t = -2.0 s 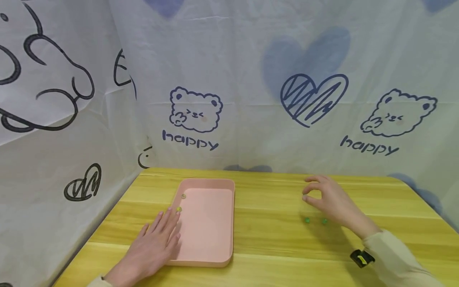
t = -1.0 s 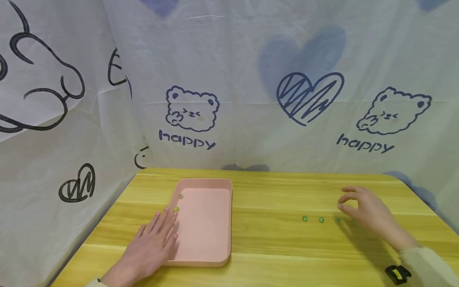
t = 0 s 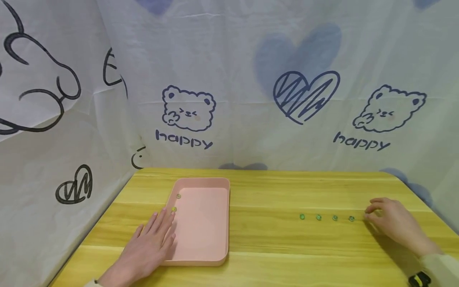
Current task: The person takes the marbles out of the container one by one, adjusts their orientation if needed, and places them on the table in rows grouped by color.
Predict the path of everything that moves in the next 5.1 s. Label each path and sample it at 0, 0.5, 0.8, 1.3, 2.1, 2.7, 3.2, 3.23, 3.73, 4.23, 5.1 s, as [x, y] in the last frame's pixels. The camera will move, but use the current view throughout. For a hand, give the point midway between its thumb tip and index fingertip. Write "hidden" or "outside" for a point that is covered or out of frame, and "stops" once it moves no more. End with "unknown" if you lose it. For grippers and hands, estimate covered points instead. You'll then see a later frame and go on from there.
right hand: [355, 213] [358, 216] [357, 215] [358, 215] [358, 209] [335, 202] [313, 198] [312, 198] [287, 195] [261, 191] [223, 188]

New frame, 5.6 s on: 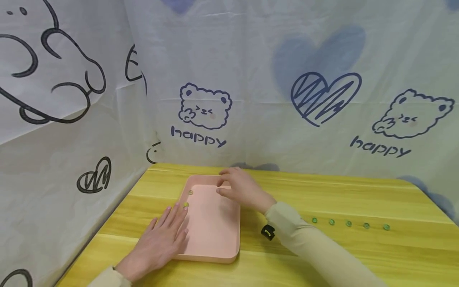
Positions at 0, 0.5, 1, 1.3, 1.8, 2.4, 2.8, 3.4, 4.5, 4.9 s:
pale yellow glass marble: [191, 192] [191, 192] [191, 192] [191, 192] [190, 192] hidden hidden [190, 190] [205, 186] [216, 186]
right hand: [216, 186] [201, 183] [192, 185] [190, 186] [191, 189] [191, 190] [191, 190] [191, 187] [205, 183] [215, 184]

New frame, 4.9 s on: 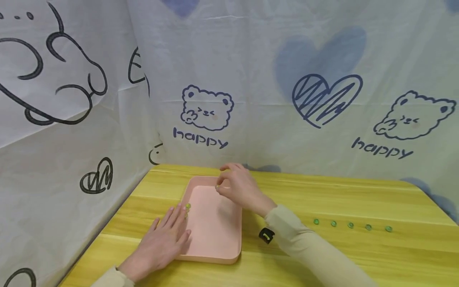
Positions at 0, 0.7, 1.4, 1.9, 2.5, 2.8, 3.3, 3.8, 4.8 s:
pale yellow glass marble: [217, 187] [237, 188] [265, 195] [290, 200] [309, 209] [316, 215] [321, 227] [320, 233] [320, 234]
right hand: [216, 185] [234, 188] [262, 193] [285, 199] [303, 207] [309, 214] [313, 224] [312, 229] [312, 230]

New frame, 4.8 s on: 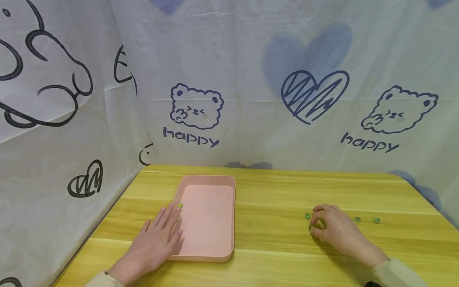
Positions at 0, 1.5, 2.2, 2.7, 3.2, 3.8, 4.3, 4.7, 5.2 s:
right hand: [303, 225] [242, 204] [212, 202] [198, 196] [186, 193] [181, 199] [180, 201] [181, 201] [184, 196]

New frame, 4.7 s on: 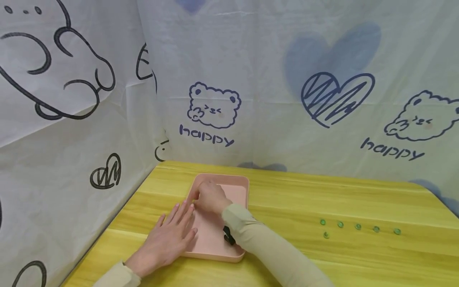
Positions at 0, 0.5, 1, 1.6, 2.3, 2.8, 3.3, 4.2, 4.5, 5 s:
yellow glass marble: [194, 201] [196, 198] [203, 189] [215, 189] [233, 193] [248, 197] [268, 199] [305, 210] [316, 215] [331, 222]
right hand: [195, 199] [197, 195] [204, 187] [214, 188] [231, 191] [245, 195] [264, 198] [299, 207] [307, 211] [323, 219]

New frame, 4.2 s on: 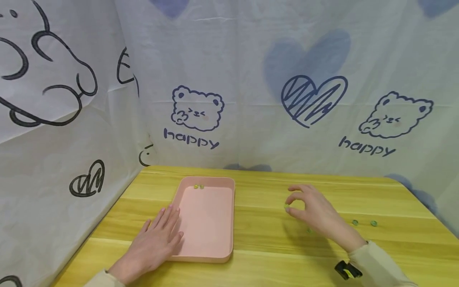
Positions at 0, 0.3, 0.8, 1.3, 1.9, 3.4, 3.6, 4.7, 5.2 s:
yellow glass marble: [286, 207] [296, 212] [311, 218] [322, 226] [328, 232] hidden hidden hidden [325, 233]
right hand: [281, 205] [290, 209] [304, 215] [315, 224] [319, 231] [315, 224] [306, 220] [248, 206] [227, 201]

